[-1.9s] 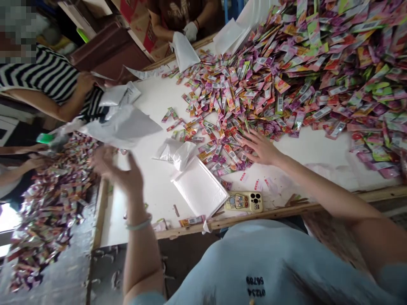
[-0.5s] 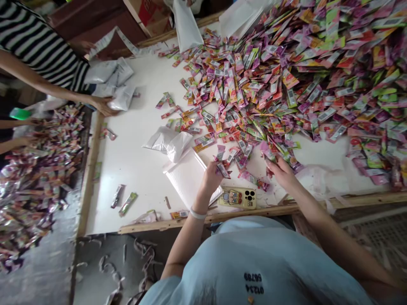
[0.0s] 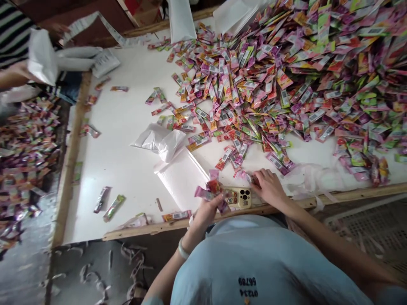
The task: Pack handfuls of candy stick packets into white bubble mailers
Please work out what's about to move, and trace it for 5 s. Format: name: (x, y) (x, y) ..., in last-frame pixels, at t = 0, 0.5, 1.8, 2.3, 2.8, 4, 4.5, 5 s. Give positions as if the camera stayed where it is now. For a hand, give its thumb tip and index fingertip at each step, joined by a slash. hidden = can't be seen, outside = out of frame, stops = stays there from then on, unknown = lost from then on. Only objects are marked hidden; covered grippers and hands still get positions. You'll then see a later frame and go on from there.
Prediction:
bunch of candy stick packets: (212, 191) (210, 181) (236, 152) (231, 171) (233, 195) hidden (241, 191) (234, 193)
left hand: (226, 190)/(223, 186) (214, 175)/(215, 176) (233, 164)/(225, 159) (237, 181)/(229, 170) (241, 199)/(240, 201) unknown
right hand: (251, 182)/(251, 179) (234, 149)/(246, 147) (243, 159)/(248, 155) (237, 179)/(236, 174) (273, 160)/(286, 150) (258, 169)/(259, 171) (245, 208)/(245, 196) (269, 165)/(265, 160)

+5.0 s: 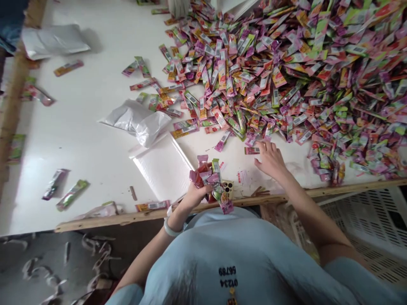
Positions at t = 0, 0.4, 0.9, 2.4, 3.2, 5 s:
bunch of candy stick packets: (218, 186) (211, 187) (206, 185) (214, 190) (237, 157) (227, 190)
right hand: (253, 161)/(250, 156) (227, 144)/(220, 142) (225, 107)/(221, 106) (209, 207)/(204, 193) (236, 167)/(237, 153) (224, 222)/(212, 191)

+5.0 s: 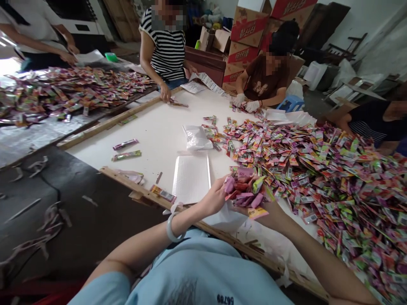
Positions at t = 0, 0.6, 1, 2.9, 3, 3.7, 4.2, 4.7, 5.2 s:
white bubble mailer: hidden (228, 212) (227, 212) (242, 211) (246, 219) (242, 207) (240, 205) (239, 203) (198, 116)
right hand: (234, 210)/(233, 188) (245, 201)/(248, 195) (258, 208)/(256, 207) (241, 209)/(243, 222) (242, 194)/(246, 202) (277, 234)/(291, 204) (263, 208)/(252, 206) (249, 205)/(254, 191) (255, 186)/(255, 174)

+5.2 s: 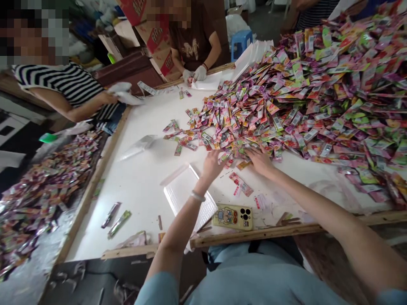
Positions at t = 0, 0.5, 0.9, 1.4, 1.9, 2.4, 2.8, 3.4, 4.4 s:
bunch of candy stick packets: hidden (278, 160) (273, 163) (252, 190) (263, 161) (244, 174) (243, 180) (233, 182) (238, 191)
left hand: (221, 157)/(217, 153) (229, 167)/(229, 160) (239, 183)/(236, 183) (256, 217)/(255, 200) (238, 178)/(231, 172) (239, 179)/(236, 167) (257, 189)/(248, 172) (238, 177)/(239, 175) (255, 200)/(246, 177)
right hand: (252, 161)/(245, 150) (268, 166)/(267, 162) (265, 170)/(264, 165) (243, 191)/(248, 180) (258, 169)/(259, 164) (243, 178)/(242, 171) (239, 188)/(237, 170) (274, 149)/(275, 151) (237, 210)/(228, 191)

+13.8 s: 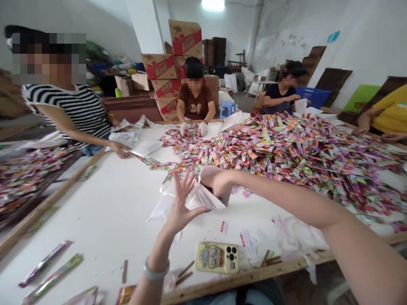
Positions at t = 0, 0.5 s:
left hand: (206, 201)/(183, 170) (198, 193)/(201, 205)
right hand: (210, 201)/(202, 196) (214, 195)/(209, 186)

